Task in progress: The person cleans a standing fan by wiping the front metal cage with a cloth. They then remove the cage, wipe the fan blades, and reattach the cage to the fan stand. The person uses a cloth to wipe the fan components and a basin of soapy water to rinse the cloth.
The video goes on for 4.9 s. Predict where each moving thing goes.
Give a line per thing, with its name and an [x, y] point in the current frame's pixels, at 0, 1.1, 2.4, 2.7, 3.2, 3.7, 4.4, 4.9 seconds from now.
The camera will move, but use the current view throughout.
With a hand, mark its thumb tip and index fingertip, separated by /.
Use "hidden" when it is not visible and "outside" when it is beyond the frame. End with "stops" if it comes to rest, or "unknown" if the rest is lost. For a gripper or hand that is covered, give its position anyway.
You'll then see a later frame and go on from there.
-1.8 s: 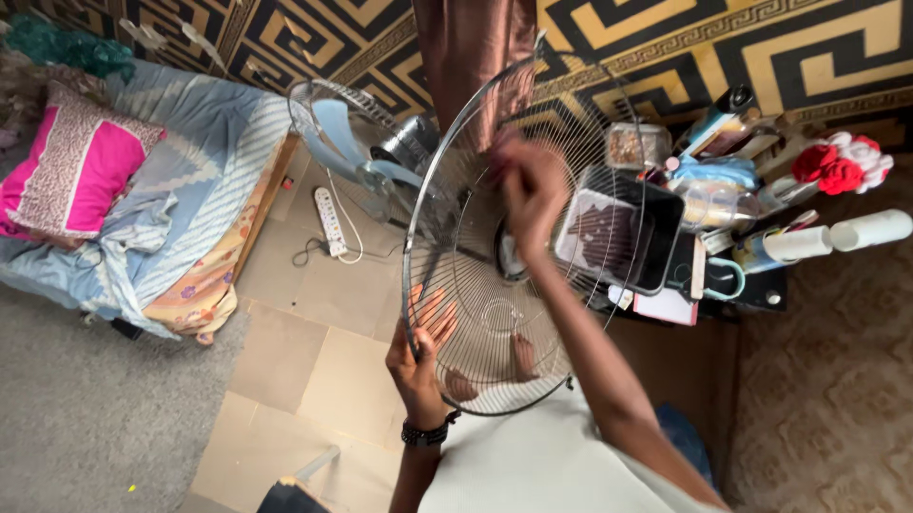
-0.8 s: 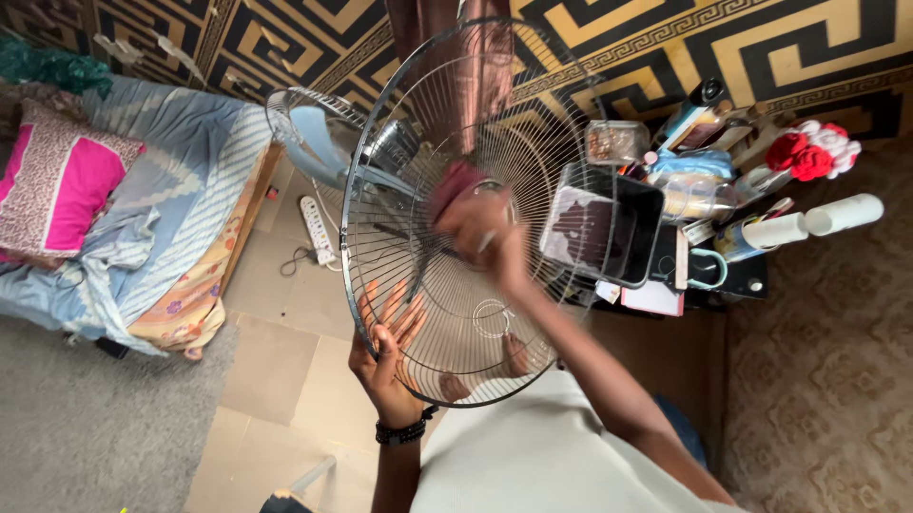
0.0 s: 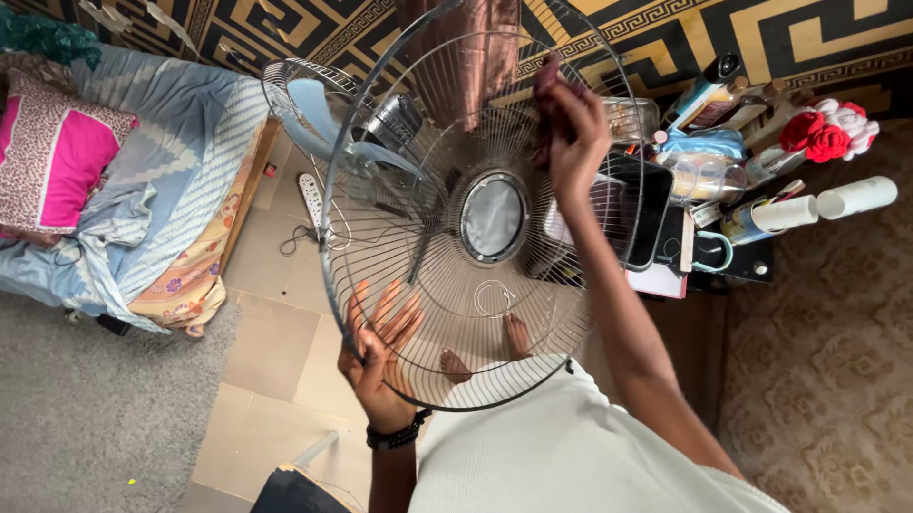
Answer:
round wire fan cage: [485, 207] [456, 217] [459, 215] [458, 211] [444, 204] [444, 204] [432, 202] [439, 208]
maroon cleaning cloth: [551, 103] [497, 191] [507, 200] [515, 203] [547, 225] [529, 238] [461, 301] [499, 295]
left hand: [363, 330]/[360, 292] [340, 327]/[342, 288] [341, 326]/[336, 288] [347, 327]/[343, 291] [348, 327]/[335, 293] [354, 324]/[339, 293] [339, 320]/[322, 289] [344, 325]/[329, 291]
right hand: [552, 120]/[546, 97] [530, 201]/[518, 183] [529, 213]/[522, 198] [524, 217]/[527, 202] [555, 220]/[558, 200] [531, 241]/[530, 228] [487, 333]/[471, 314] [515, 300]/[504, 301]

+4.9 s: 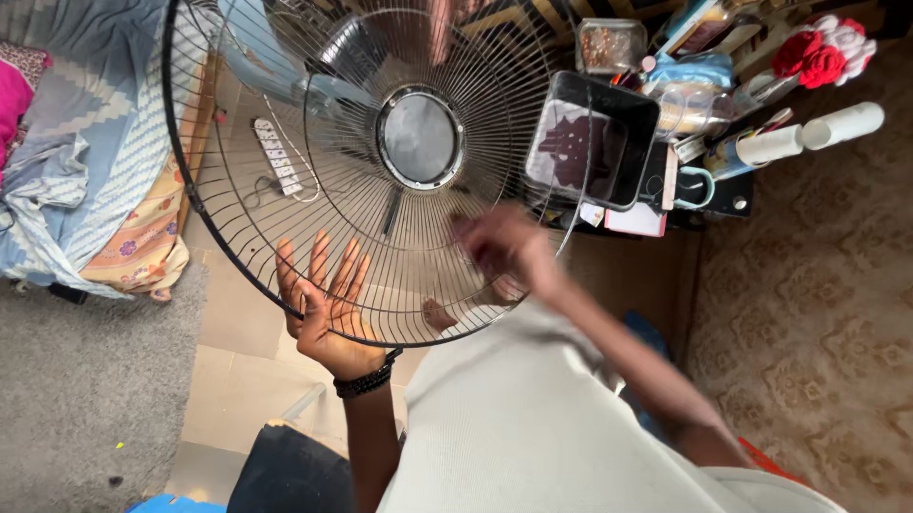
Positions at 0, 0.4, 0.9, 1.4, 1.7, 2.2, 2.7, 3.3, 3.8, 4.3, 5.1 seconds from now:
round wire fan cage: [399, 143] [398, 143] [406, 147] [422, 152] [435, 163] [445, 167] [442, 169] [447, 172] [437, 176] [431, 177] [411, 169]
maroon cleaning cloth: [474, 239] [532, 161] [431, 254] [450, 211] [418, 269] [453, 216] [396, 239] [400, 210] [504, 169] [518, 146] [435, 250]
left hand: [296, 283]/[280, 244] [294, 279]/[280, 243] [298, 274]/[287, 236] [310, 267]/[300, 232] [323, 250]/[315, 221] [336, 254]/[331, 226] [340, 256]/[331, 229] [343, 256]/[337, 229] [319, 269]/[318, 238] [317, 278]/[314, 246] [314, 271]/[308, 244]
right hand: [491, 244]/[479, 246] [513, 189]/[537, 163] [458, 259]/[441, 250] [458, 221]/[439, 205] [442, 283]/[423, 255] [455, 234]/[451, 210] [410, 250]/[413, 227] [414, 227]/[401, 207] [509, 175]/[505, 149] [518, 157]/[512, 139] [455, 266]/[452, 243]

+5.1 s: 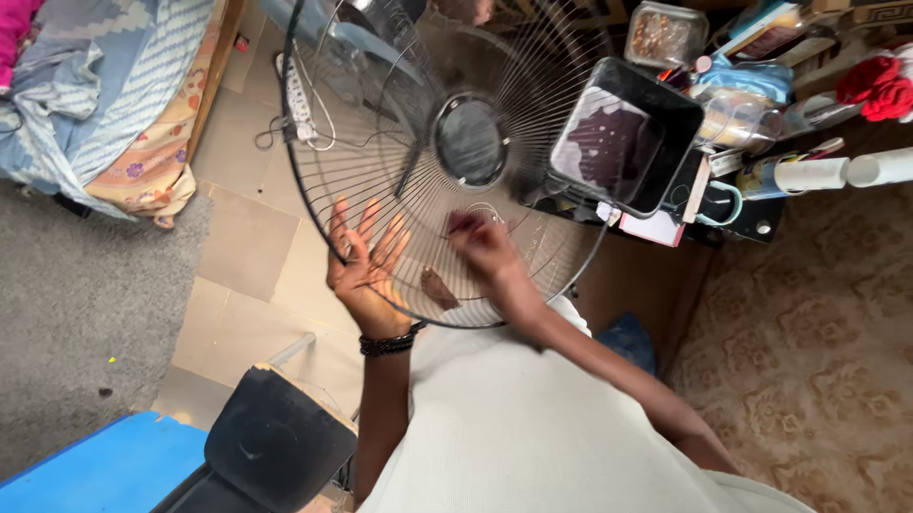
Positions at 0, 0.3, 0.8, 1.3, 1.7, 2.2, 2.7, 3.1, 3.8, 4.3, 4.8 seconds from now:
round wire fan cage: [459, 143] [452, 142] [461, 143] [471, 140] [471, 150] [472, 149] [481, 150] [486, 144] [483, 142] [494, 138] [520, 136]
maroon cleaning cloth: [464, 228] [605, 137] [558, 238] [559, 257] [875, 172] [864, 100] [595, 141] [500, 259] [531, 267] [462, 227] [568, 100]
left hand: [347, 233]/[343, 203] [334, 237]/[333, 205] [344, 225]/[341, 197] [371, 216]/[355, 183] [377, 222]/[361, 190] [378, 226]/[365, 190] [388, 219]/[374, 187] [390, 212]/[377, 181] [379, 215]/[369, 182] [378, 216]/[371, 187] [400, 229]/[384, 188]
right hand: [481, 247]/[482, 223] [573, 151]/[610, 109] [579, 219]/[581, 208] [557, 208]/[552, 203] [732, 132]/[730, 129] [821, 115]/[853, 112] [646, 136]/[652, 128] [519, 234]/[511, 225] [523, 226]/[508, 216] [487, 239]/[480, 165] [566, 127]/[569, 95]

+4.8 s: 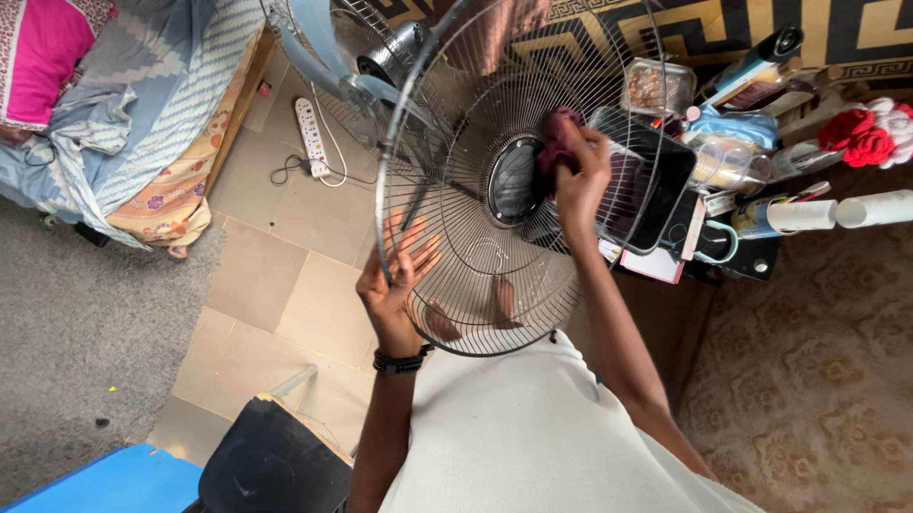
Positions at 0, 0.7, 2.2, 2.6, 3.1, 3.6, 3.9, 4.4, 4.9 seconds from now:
round wire fan cage: [516, 175] [506, 163] [501, 171] [462, 173] [469, 151] [509, 151] [492, 149] [539, 157] [618, 191]
maroon cleaning cloth: [558, 143] [524, 149] [513, 117] [525, 263] [502, 209] [561, 104] [488, 259] [497, 274] [745, 272]
left hand: [405, 261]/[390, 223] [415, 251]/[407, 225] [391, 256]/[376, 219] [371, 261]/[356, 233] [368, 258]/[345, 219] [401, 253]/[401, 228] [410, 219]/[395, 190] [511, 183]/[480, 142] [445, 219]/[462, 235]
right hand: [557, 166]/[559, 137] [538, 170]/[521, 141] [530, 138]/[517, 89] [538, 254]/[529, 238] [511, 230]/[494, 213] [562, 135]/[565, 94] [498, 283]/[486, 252] [498, 305]/[503, 283] [809, 264]/[779, 228]

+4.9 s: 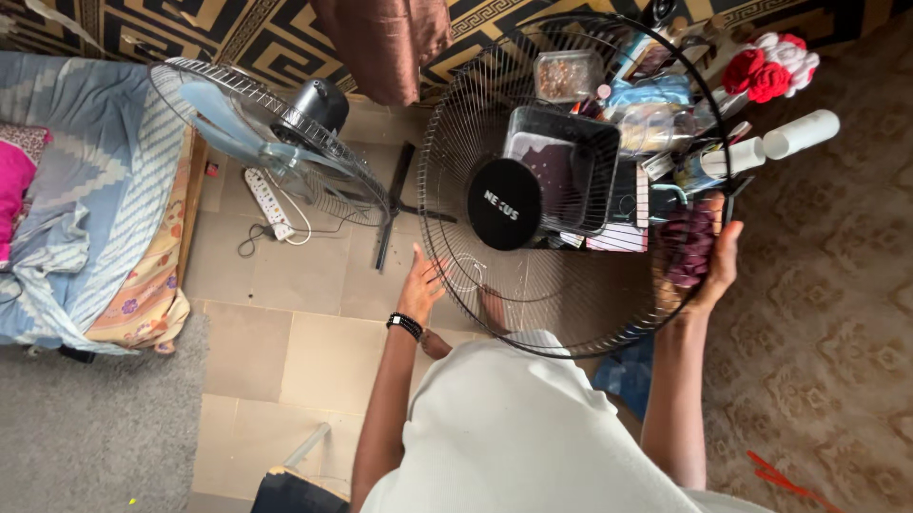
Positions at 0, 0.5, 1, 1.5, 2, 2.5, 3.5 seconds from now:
round wire fan cage: [556, 192] [561, 187] [466, 189] [451, 206] [427, 216] [408, 221] [384, 219]
maroon cleaning cloth: [689, 245] [703, 254] [527, 246] [461, 235] [451, 215] [444, 209] [497, 278]
left hand: [410, 248]/[432, 260] [361, 246]/[422, 234] [337, 257]/[410, 234] [347, 285]/[399, 273] [332, 311]/[372, 305] [335, 329]/[354, 334] [334, 340]/[352, 354]
right hand: [742, 226]/[710, 198] [739, 236]/[714, 224] [556, 266]/[539, 248] [476, 260]/[475, 243] [474, 241]/[475, 243] [474, 217]/[469, 195] [483, 218]/[493, 215]

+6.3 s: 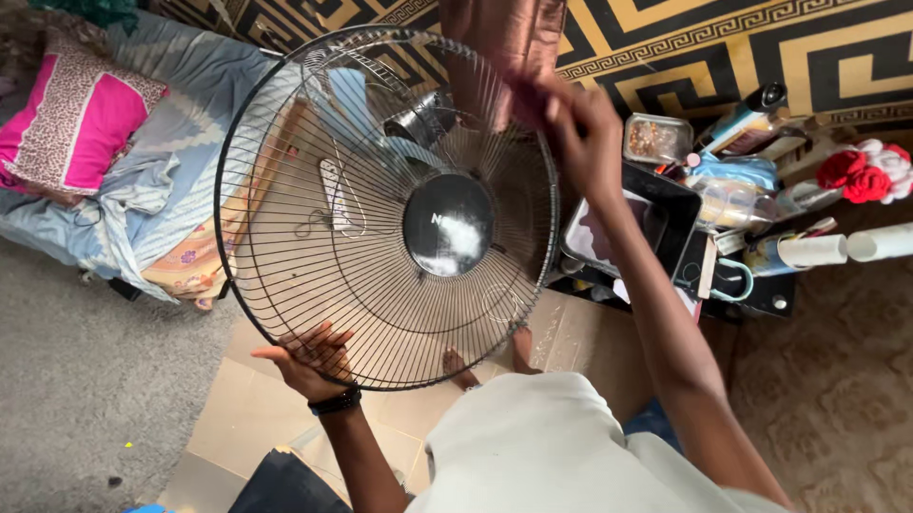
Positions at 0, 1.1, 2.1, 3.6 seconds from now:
round wire fan cage: [407, 214] [447, 217] [466, 230] [539, 304]
maroon cleaning cloth: [528, 100] [495, 237] [510, 229] [625, 237]
left hand: [259, 357]/[314, 332] [309, 326]/[350, 321] [366, 302]/[397, 307] [526, 304]/[531, 316]
right hand: [557, 125]/[546, 106] [526, 246]/[515, 251] [506, 222]/[516, 207] [645, 223]/[651, 219]

